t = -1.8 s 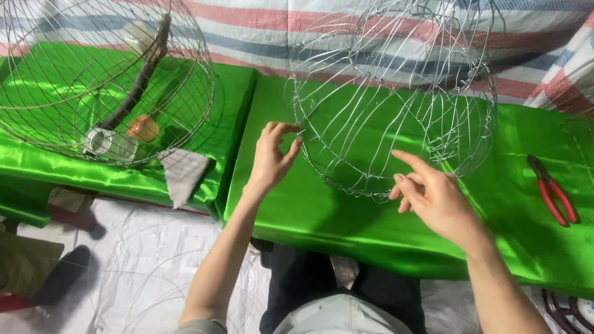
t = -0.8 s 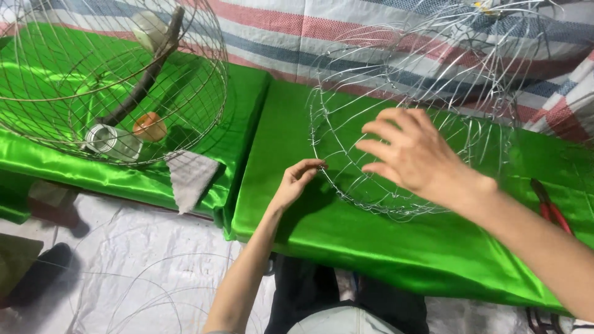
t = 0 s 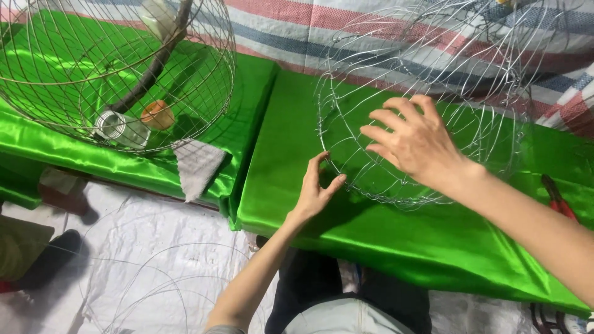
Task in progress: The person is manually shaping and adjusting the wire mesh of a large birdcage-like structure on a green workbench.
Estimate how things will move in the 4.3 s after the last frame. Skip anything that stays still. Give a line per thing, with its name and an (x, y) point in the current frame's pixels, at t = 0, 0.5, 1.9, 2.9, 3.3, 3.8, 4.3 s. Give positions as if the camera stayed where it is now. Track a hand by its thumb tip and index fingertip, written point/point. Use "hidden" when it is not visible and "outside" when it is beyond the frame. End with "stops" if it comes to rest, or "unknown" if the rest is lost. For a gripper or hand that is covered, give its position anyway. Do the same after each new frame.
left hand: (347, 178)/(328, 151) (345, 174)/(329, 155) (345, 176)/(333, 156) (344, 176)/(333, 158) (347, 185)/(332, 148) (326, 152)/(331, 150) (333, 162)/(336, 159)
right hand: (367, 148)/(369, 133) (366, 146)/(369, 133) (361, 135)/(371, 131) (357, 127)/(363, 125) (381, 121)/(372, 122) (543, 113)/(536, 102) (556, 96)/(568, 70)

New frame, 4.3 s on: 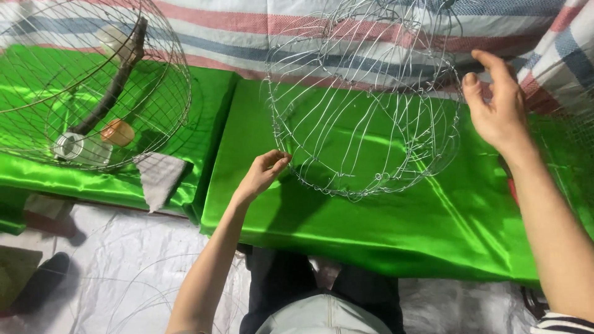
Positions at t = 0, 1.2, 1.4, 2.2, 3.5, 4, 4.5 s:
left hand: (286, 161)/(292, 158) (375, 184)/(372, 179) (377, 183)/(376, 177) (379, 184)/(380, 173) (299, 188)/(300, 181) (303, 189)/(304, 183) (300, 188)/(305, 184)
right hand: (467, 78)/(476, 53) (391, 173)/(379, 174) (394, 158)/(385, 157) (411, 129)/(401, 132) (348, 182)/(341, 179) (348, 198)/(343, 197) (310, 202)/(307, 186)

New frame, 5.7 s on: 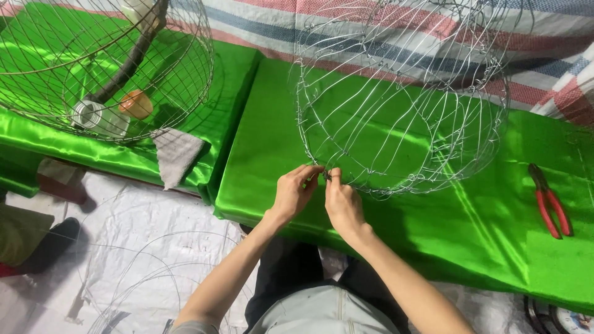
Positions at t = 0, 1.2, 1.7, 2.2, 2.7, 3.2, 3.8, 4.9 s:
left hand: (314, 176)/(323, 170) (316, 176)/(323, 171) (326, 182)/(322, 177) (323, 182)/(327, 178) (329, 181)/(332, 184) (331, 183)/(330, 185) (331, 186)/(327, 185) (333, 186)/(325, 185)
right hand: (327, 186)/(329, 175) (332, 201)/(337, 176) (451, 159)/(444, 148) (495, 60)/(571, 20) (483, 39)/outside (479, 34)/outside (479, 34)/outside (478, 35)/(521, 0)

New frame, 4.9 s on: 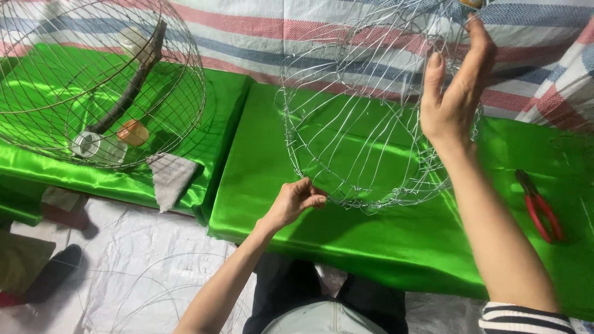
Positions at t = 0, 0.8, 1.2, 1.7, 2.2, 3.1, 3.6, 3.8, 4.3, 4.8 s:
unfinished silver wire cage frame: (382, 102) (381, 103) (380, 104) (384, 107) (386, 109) (388, 105) (371, 104) (367, 107) (361, 113) (360, 109)
left hand: (322, 201)/(315, 200) (320, 204)/(321, 196) (296, 194)/(306, 187) (270, 142)/(262, 128) (316, 121)/(287, 83) (281, 90)/(283, 69) (285, 63)/(289, 47) (286, 68)/(293, 44) (283, 83)/(284, 58) (271, 81)/(281, 47)
right hand: (437, 55)/(471, 24) (440, 56)/(472, 24) (447, 59)/(476, 22) (526, 64)/(540, 40) (460, 104)/(465, 82) (468, 91)/(467, 86) (434, 132)/(446, 135) (425, 142)/(437, 146) (440, 138)/(441, 129) (434, 64)/(475, 18)

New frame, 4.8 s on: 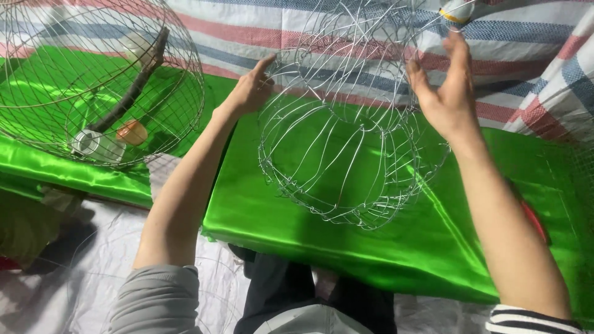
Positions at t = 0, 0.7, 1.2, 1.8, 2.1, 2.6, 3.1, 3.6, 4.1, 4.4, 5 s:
left hand: (265, 86)/(275, 54) (271, 87)/(279, 61) (279, 85)/(275, 47) (279, 83)/(286, 46) (275, 82)/(282, 51) (276, 84)/(283, 54) (274, 84)/(280, 54) (276, 84)/(281, 53) (285, 88)/(281, 47) (274, 92)/(265, 65) (268, 96)/(268, 79)
right hand: (414, 70)/(449, 29) (428, 109)/(430, 70) (453, 91)/(450, 93) (433, 87)/(421, 99) (430, 85)/(421, 93) (436, 88)/(429, 91) (434, 87)/(427, 95) (429, 91)/(428, 95) (437, 89)/(427, 97) (449, 95)/(435, 101) (448, 107)/(443, 103)

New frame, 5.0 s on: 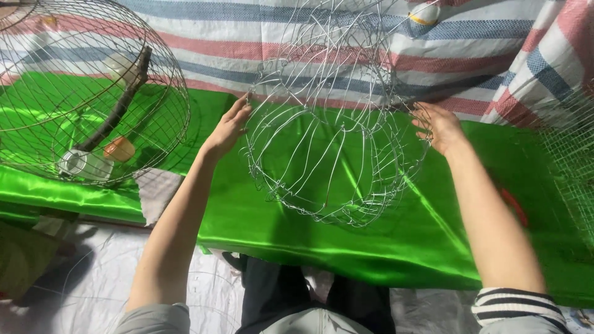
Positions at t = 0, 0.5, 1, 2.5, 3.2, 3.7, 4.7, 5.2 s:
unfinished silver wire cage frame: (332, 115) (334, 117) (333, 115) (335, 117) (334, 117) (336, 123) (331, 128) (332, 128)
right hand: (425, 104)/(420, 101) (430, 100)/(417, 106) (402, 113)/(404, 109) (420, 110)/(417, 101) (424, 99)/(414, 102) (407, 111)/(396, 112) (390, 122)/(383, 125) (389, 121)/(383, 127)

